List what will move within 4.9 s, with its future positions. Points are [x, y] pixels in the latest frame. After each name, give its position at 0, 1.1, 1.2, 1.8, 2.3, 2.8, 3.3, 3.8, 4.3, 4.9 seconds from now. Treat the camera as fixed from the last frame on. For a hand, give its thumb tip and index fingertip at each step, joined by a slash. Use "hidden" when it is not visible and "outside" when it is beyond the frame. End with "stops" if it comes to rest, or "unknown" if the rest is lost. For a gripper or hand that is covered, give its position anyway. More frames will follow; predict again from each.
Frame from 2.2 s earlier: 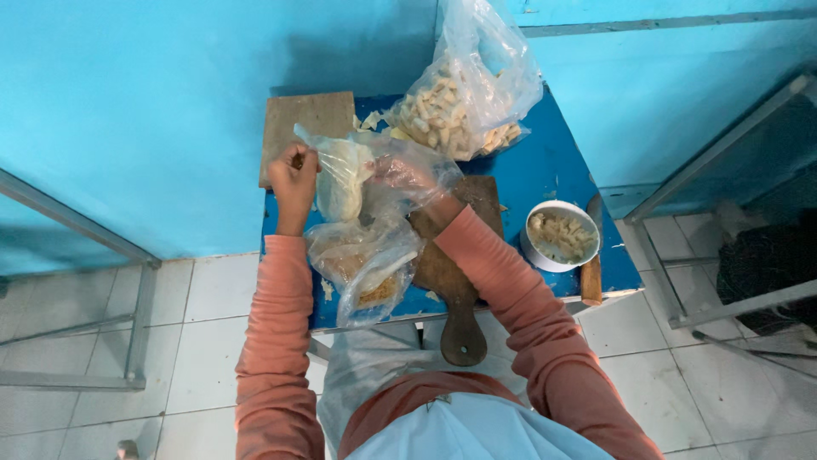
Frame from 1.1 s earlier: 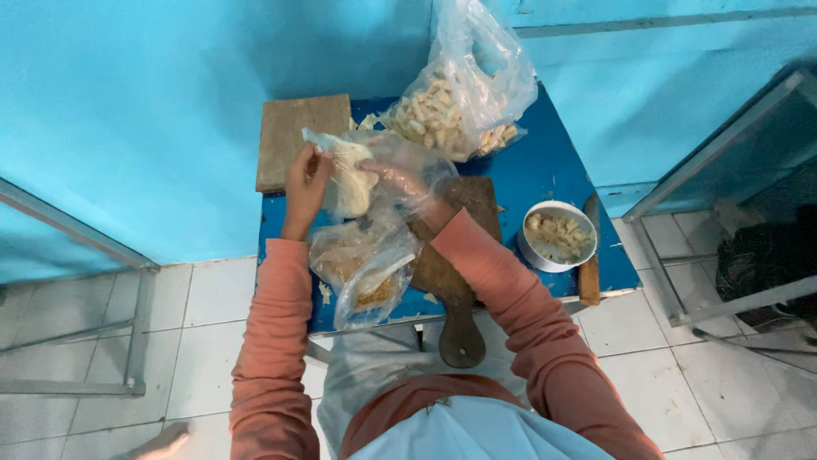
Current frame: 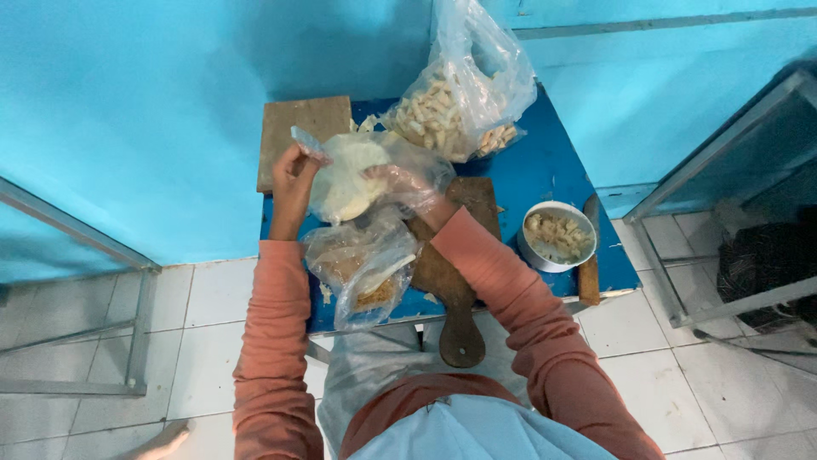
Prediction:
stack of round pastry wrappers: [350, 176] [348, 148] [356, 140] [376, 119] [366, 118] [396, 93] [479, 60] [492, 113] [483, 141] [580, 198]
clear plastic wrapper bag: [375, 174] [343, 156] [341, 154] [332, 139] [312, 138] [319, 132] [290, 138] [326, 169] [308, 173] [308, 173]
left hand: [320, 155]/[317, 157] [271, 140]/[279, 133] [270, 142]/[279, 135] [267, 141]/[276, 144] [342, 157]/[317, 131] [288, 172]/[271, 133] [224, 175]/[218, 152] [283, 209]/[290, 184] [350, 224]/[331, 173] [342, 233]/[353, 216]
right hand: [366, 167]/[351, 151] [370, 151]/[388, 109] [381, 146]/[400, 106] [410, 122]/[436, 92] [405, 124]/[431, 92] [438, 99]/[457, 68] [512, 78]/[562, 46] [530, 128]/[584, 85] [520, 156]/[570, 112] [613, 217]/[673, 190]

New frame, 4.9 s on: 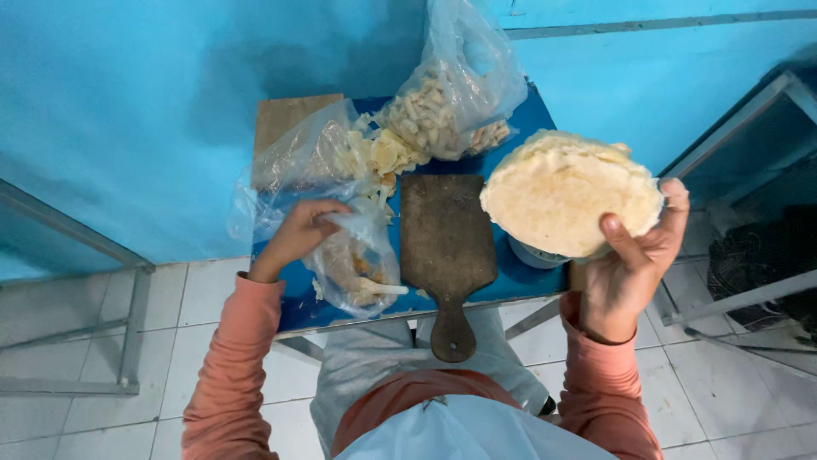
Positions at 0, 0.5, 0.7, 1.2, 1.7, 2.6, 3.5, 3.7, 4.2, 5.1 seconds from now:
stack of round pastry wrappers: [571, 195] [642, 226] [680, 241] [702, 274] [674, 276] [606, 257] [364, 265] stops
clear plastic wrapper bag: [300, 169] [300, 169] [300, 169] [300, 169] [300, 169] [325, 188] [329, 254] stops
small plastic bag of brown filling with spoon: [355, 259] [416, 220] [488, 193] [566, 151] [543, 169] [538, 159] stops
thin pastry wrapper: hidden hidden hidden hidden hidden hidden hidden hidden [368, 269] [401, 289]
left hand: [337, 231]/[348, 214] [392, 186]/[409, 168] [466, 163]/[479, 144] [556, 124]/[564, 111] [532, 167]/[534, 121] [330, 231]/[350, 215] [323, 336]/[351, 329] [316, 323]/[333, 308] [355, 309]/[355, 294] [370, 282]/[388, 248]
right hand: [603, 214]/[662, 188] [677, 254]/[744, 229] [705, 278]/[775, 251] [731, 311]/[801, 293] [704, 311]/[763, 296] [637, 282]/[688, 262] [390, 313]/[356, 273] [376, 309]/[355, 247] [378, 243]/[374, 206] [399, 324]/[393, 279]

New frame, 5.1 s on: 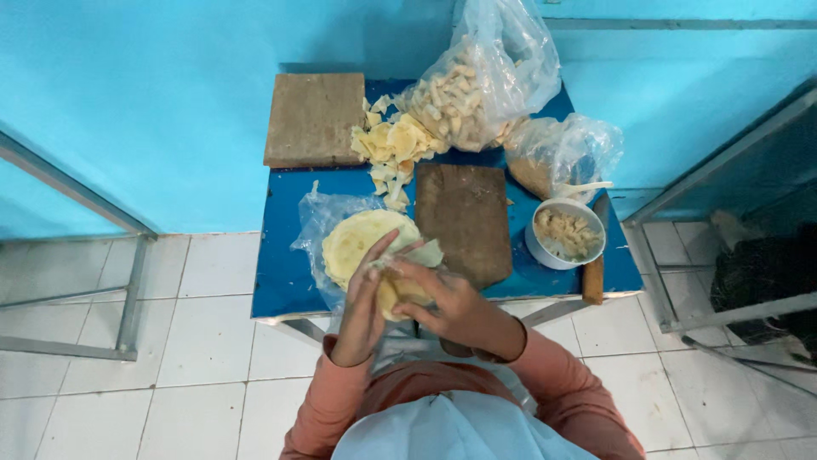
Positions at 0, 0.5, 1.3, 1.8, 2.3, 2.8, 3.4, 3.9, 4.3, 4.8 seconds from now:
thin pastry wrapper: [406, 279] [438, 287] [424, 291] [428, 310] [434, 310] [433, 312] [433, 320] [435, 327] [434, 326] [426, 323]
left hand: [376, 270]/[396, 236] [429, 306]/[425, 268] [429, 280]/[418, 251] [435, 298]/[428, 268] [443, 299]/[437, 280] [436, 304]/[436, 293] [438, 310]/[438, 299] [436, 309]/[435, 297] [433, 315]/[435, 301] [430, 306]/[429, 291]
right hand: [402, 314]/[399, 268] [464, 275]/[482, 239] [458, 291]/[482, 256] [450, 301]/[467, 268] [453, 302]/[475, 272] [453, 301]/[471, 270] [456, 306]/[474, 270] [459, 308]/[472, 270] [458, 304]/[463, 263] [444, 310]/[464, 272]

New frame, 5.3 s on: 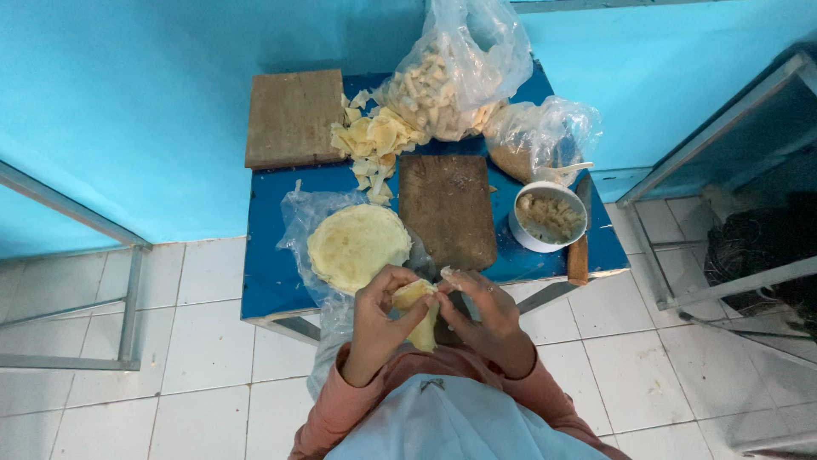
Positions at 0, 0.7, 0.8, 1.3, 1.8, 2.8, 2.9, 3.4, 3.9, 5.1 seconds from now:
thin pastry wrapper: [419, 314] [417, 320] [416, 321] [421, 316] [428, 298] [440, 215] [445, 214] stops
left hand: [428, 299]/[418, 283] [426, 300]/[421, 286] [428, 301]/[421, 288] [431, 304]/[424, 290] [428, 290]/[425, 278] [374, 246]/[370, 233] [383, 266]/[375, 252] [391, 274]/[383, 262] [392, 274]/[387, 262] [371, 247]/[368, 250]
right hand: [440, 297]/[451, 274] [439, 298]/[448, 268] [439, 301]/[448, 272] [450, 306]/[461, 248] [456, 280]/[460, 234] [445, 249]/[445, 211] [434, 263]/[432, 233] [418, 279]/[401, 253] [418, 277]/[402, 250] [407, 279]/[386, 252]

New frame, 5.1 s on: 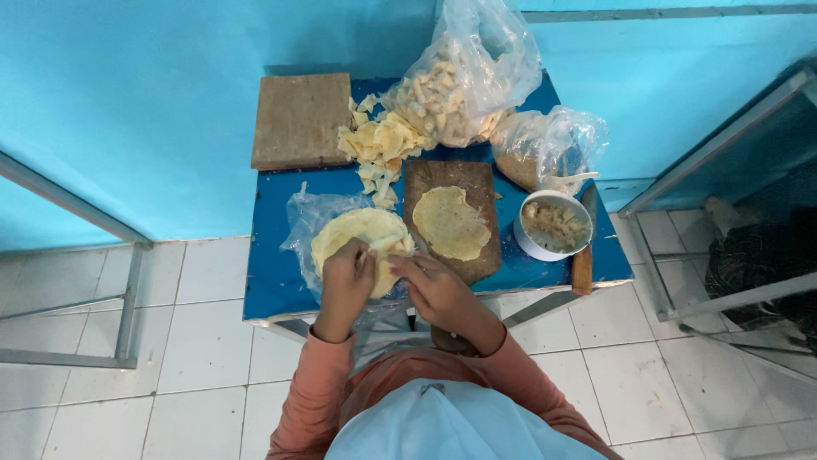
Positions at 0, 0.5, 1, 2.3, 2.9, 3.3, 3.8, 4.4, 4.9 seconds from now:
thin pastry wrapper: [370, 241] [365, 238] [356, 237] [253, 190] [428, 262] [427, 269] [434, 272] [434, 276] [441, 282]
left hand: [373, 251]/[370, 254] [365, 245]/[358, 246] [340, 230]/[334, 233] [218, 171]/[219, 175] [396, 251]/[389, 238] [405, 261]/[413, 251] [415, 278]/[425, 274] [426, 287]/[429, 289] [434, 295]/[434, 293]
right hand: [408, 284]/[388, 256] [397, 286]/[381, 260] [394, 282]/[378, 260] [392, 282]/[374, 261] [453, 270]/[486, 232] [426, 302]/[446, 261] [435, 298]/[457, 264] [435, 302]/[462, 267] [453, 287]/[469, 253]

